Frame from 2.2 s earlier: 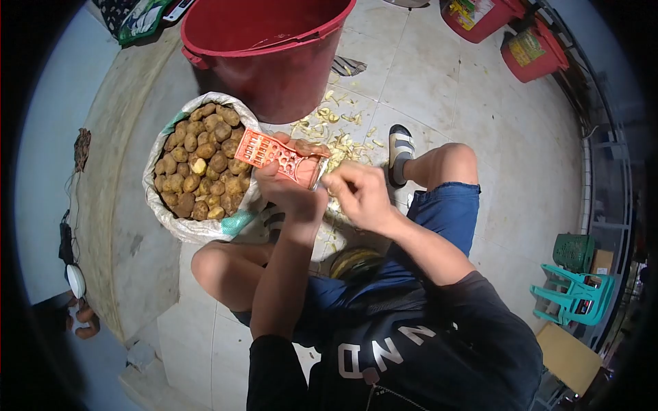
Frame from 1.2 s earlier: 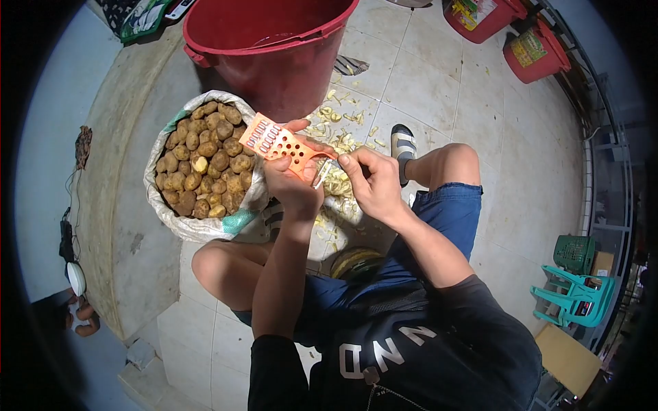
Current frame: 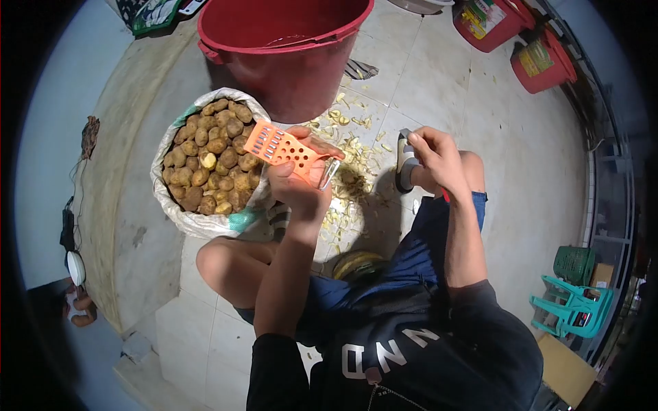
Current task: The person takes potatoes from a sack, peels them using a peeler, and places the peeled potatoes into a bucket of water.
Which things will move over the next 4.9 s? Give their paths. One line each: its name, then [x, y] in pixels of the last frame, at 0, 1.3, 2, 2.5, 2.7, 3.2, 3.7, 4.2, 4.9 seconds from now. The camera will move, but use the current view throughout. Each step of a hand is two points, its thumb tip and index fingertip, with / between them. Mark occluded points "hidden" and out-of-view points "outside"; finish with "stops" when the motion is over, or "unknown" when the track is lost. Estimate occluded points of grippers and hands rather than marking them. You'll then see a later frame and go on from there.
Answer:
orange plastic peeler: [289, 153] [381, 161] [370, 150] [385, 140] [376, 150] [380, 148] [384, 151] [388, 146] [390, 139]
red-handled knife: [446, 194] [402, 142] [394, 134] [413, 122] [404, 125] [409, 125] [408, 125] [422, 124] [424, 122]
potato: hidden [235, 169] [344, 168] [347, 174] [357, 174] [357, 174] [359, 180] [349, 170] [347, 169]
left hand: [285, 162]/[305, 130] [263, 171]/[238, 167] [342, 171]/[346, 150] [344, 190]/[348, 162] [355, 189]/[356, 159] [353, 188]/[355, 159] [356, 194]/[357, 164] [345, 181]/[349, 152] [339, 183]/[347, 150]
right hand: [410, 136]/[411, 149] [390, 158]/[395, 141] [366, 157]/[372, 138] [381, 146]/[389, 128] [377, 150]/[386, 130] [375, 155]/[385, 134] [379, 155]/[387, 132] [387, 147]/[393, 126] [387, 136]/[398, 121]

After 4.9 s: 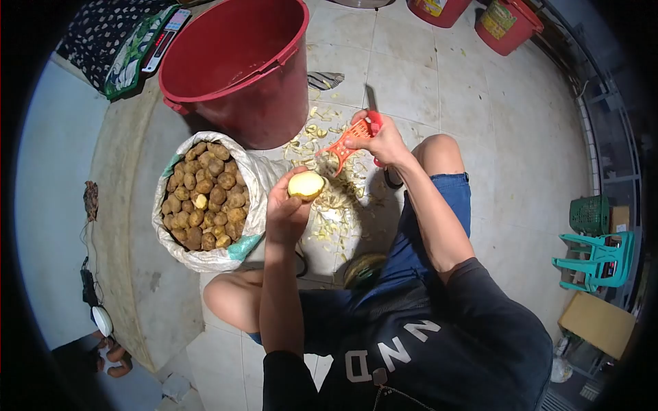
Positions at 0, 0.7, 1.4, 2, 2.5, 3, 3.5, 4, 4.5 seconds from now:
orange plastic peeler: [345, 145] [336, 163] [330, 160] [339, 155] [338, 161] [343, 163] [347, 152] [345, 153] [350, 145]
red-handled knife: [374, 119] [363, 129] [354, 130] [367, 130] [363, 133] [366, 128] [377, 121] [375, 122] [370, 121]
potato: [305, 185] [317, 186] [346, 192] [301, 172] [315, 182] [321, 192] [315, 186] stops
left hand: [298, 200]/[303, 167] [312, 199]/[312, 169] [326, 188]/[343, 182] [286, 171]/[304, 159] [316, 190]/[313, 165] [324, 207]/[319, 172] [317, 204]/[315, 172] stops
right hand: [341, 143]/[349, 125] [335, 165]/[340, 141] [329, 158]/[336, 142] [338, 153]/[344, 135] [336, 162]/[340, 138] [341, 167]/[343, 138] [346, 154]/[352, 131] [342, 155]/[349, 133] [348, 145]/[357, 126]

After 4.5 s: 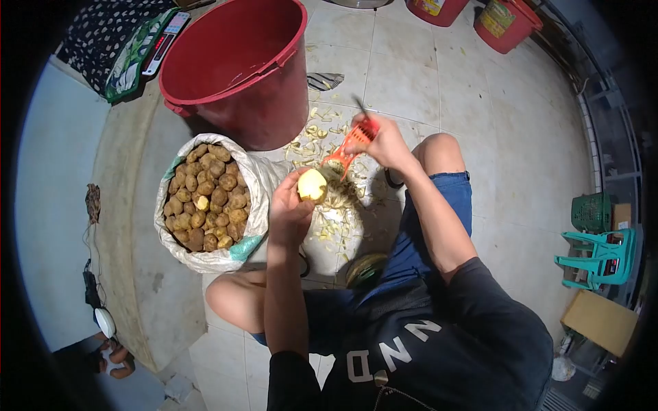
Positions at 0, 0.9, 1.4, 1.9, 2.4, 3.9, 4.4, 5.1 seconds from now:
orange plastic peeler: [350, 145] [339, 170] [347, 147] [348, 142] [345, 137] [337, 151] [338, 149] [327, 169]
red-handled knife: [369, 121] [346, 149] [377, 119] [381, 115] [384, 116] [368, 123] [370, 123] [358, 136]
potato: [311, 186] [302, 179] [312, 186] [308, 181] [300, 172] [307, 198] [304, 196] [296, 191]
left hand: [312, 203]/[312, 169] [307, 192]/[294, 164] [313, 204]/[308, 171] [299, 194]/[306, 165] [278, 185]/[297, 163] [291, 191]/[303, 188] [290, 190]/[302, 187] [283, 180]/[295, 183]
right hand: [347, 145]/[356, 126] [341, 165]/[343, 145] [344, 145]/[350, 127] [346, 143]/[353, 124] [347, 133]/[355, 117] [338, 147]/[344, 131] [339, 146]/[346, 130] [329, 163]/[334, 143]

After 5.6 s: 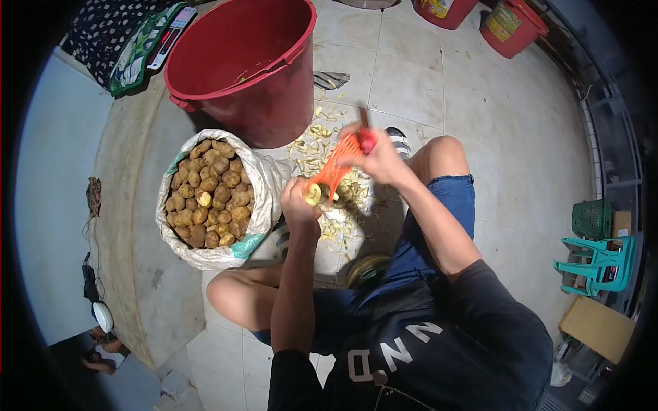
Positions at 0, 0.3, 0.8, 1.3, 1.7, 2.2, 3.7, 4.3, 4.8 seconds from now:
orange plastic peeler: [336, 166] [335, 167] [339, 160] [345, 162] [349, 160] [336, 161] [329, 188] [329, 198] [336, 187]
red-handled knife: [366, 137] [360, 137] [374, 130] [377, 132] [374, 132] [366, 133] [329, 170] [324, 185] [331, 168]
potato: [311, 193] [313, 193] [299, 191] [247, 195] [251, 192] [258, 187] [285, 192] stops
potato: hidden hidden hidden hidden hidden [263, 164] [293, 175] [302, 179] [301, 175]
left hand: [301, 181]/[308, 183] [299, 178]/[307, 188] [292, 178]/[304, 183] [237, 175]/[237, 174] [206, 188]/[204, 181] [249, 163]/[255, 149] [306, 187]/[296, 166] [311, 187]/[298, 167] [304, 188]/[298, 170]
right hand: [336, 161]/[341, 140] [335, 161]/[341, 141] [345, 154]/[350, 135] [350, 154]/[358, 137] [352, 153]/[358, 134] [339, 158]/[344, 138] [340, 176]/[334, 165] [336, 185]/[329, 174] [346, 172]/[339, 164]

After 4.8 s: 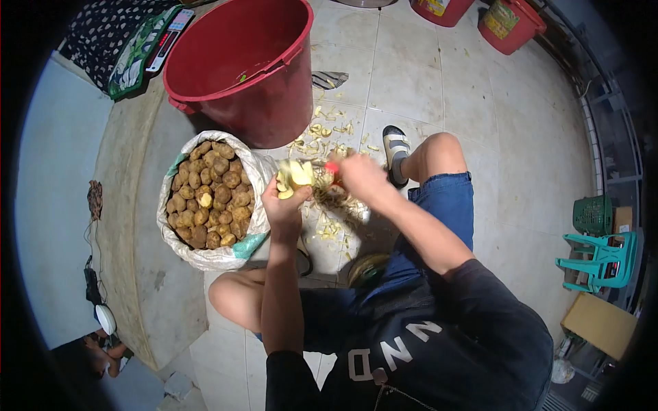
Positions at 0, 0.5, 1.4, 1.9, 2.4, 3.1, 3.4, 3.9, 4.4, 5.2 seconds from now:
orange plastic peeler: [335, 186] [342, 155] [338, 159] [343, 152] [348, 147] [346, 145] [351, 141] [341, 159] [350, 145] [353, 135]
red-handled knife: [330, 167] [374, 126] [370, 127] [376, 125] [380, 121] [379, 120] [385, 118] [371, 127] [384, 119] [392, 112]
potato: [287, 193] [292, 204] [302, 209] [304, 210] [304, 210] [305, 211] [304, 210] [302, 206] [293, 205] [308, 211]
potato: [300, 175] [297, 177] [310, 187] [309, 187] [310, 185] [313, 184] [308, 185] [302, 178] [299, 178] [315, 189]
left hand: [304, 188]/[297, 170] [297, 189]/[293, 166] [296, 200]/[303, 172] [300, 199]/[306, 169] [302, 199]/[308, 169] [306, 199]/[311, 172] [298, 200]/[307, 170] [299, 193]/[300, 167] [284, 187]/[293, 164] [309, 201]/[311, 174]
right hand: [345, 171]/[338, 163] [345, 154]/[352, 135] [336, 155]/[342, 132] [339, 151]/[347, 129] [345, 145]/[356, 125] [341, 148]/[350, 126] [349, 138]/[359, 120] [338, 155]/[345, 132] [348, 140]/[357, 119] [352, 132]/[361, 112]

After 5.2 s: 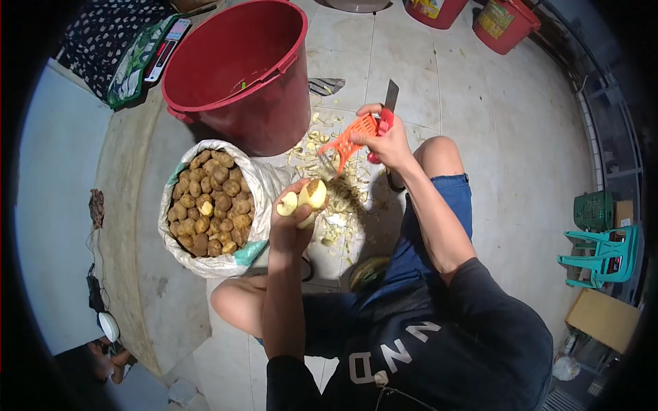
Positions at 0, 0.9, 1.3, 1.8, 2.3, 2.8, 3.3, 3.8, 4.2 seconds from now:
orange plastic peeler: [349, 142] [347, 160] [346, 158] [345, 164] [342, 161] [349, 139] [374, 132] stops
red-handled knife: [387, 117] [368, 125] [370, 125] [377, 126] [371, 132] [382, 121] [413, 115] [410, 115] [407, 115]
potato: [306, 218] hidden hidden [306, 213] [303, 215] [305, 212] [273, 142] hidden hidden
potato: [313, 195] [325, 204] [321, 202] [305, 188] [304, 189] [304, 187] [259, 119] hidden hidden
left hand: [307, 208]/[308, 182] [332, 222]/[322, 194] [325, 215]/[317, 191] [294, 194]/[304, 177] [305, 195]/[292, 172] [294, 191]/[301, 177] [242, 128]/[264, 114] [302, 168]/[309, 165] [280, 170]/[278, 165]
right hand: [347, 139]/[356, 119] [346, 160]/[345, 137] [344, 159]/[345, 136] [341, 160]/[342, 131] [341, 157]/[344, 137] [346, 134]/[355, 118] [377, 127]/[386, 111] [375, 128]/[382, 114] [373, 130]/[380, 115]

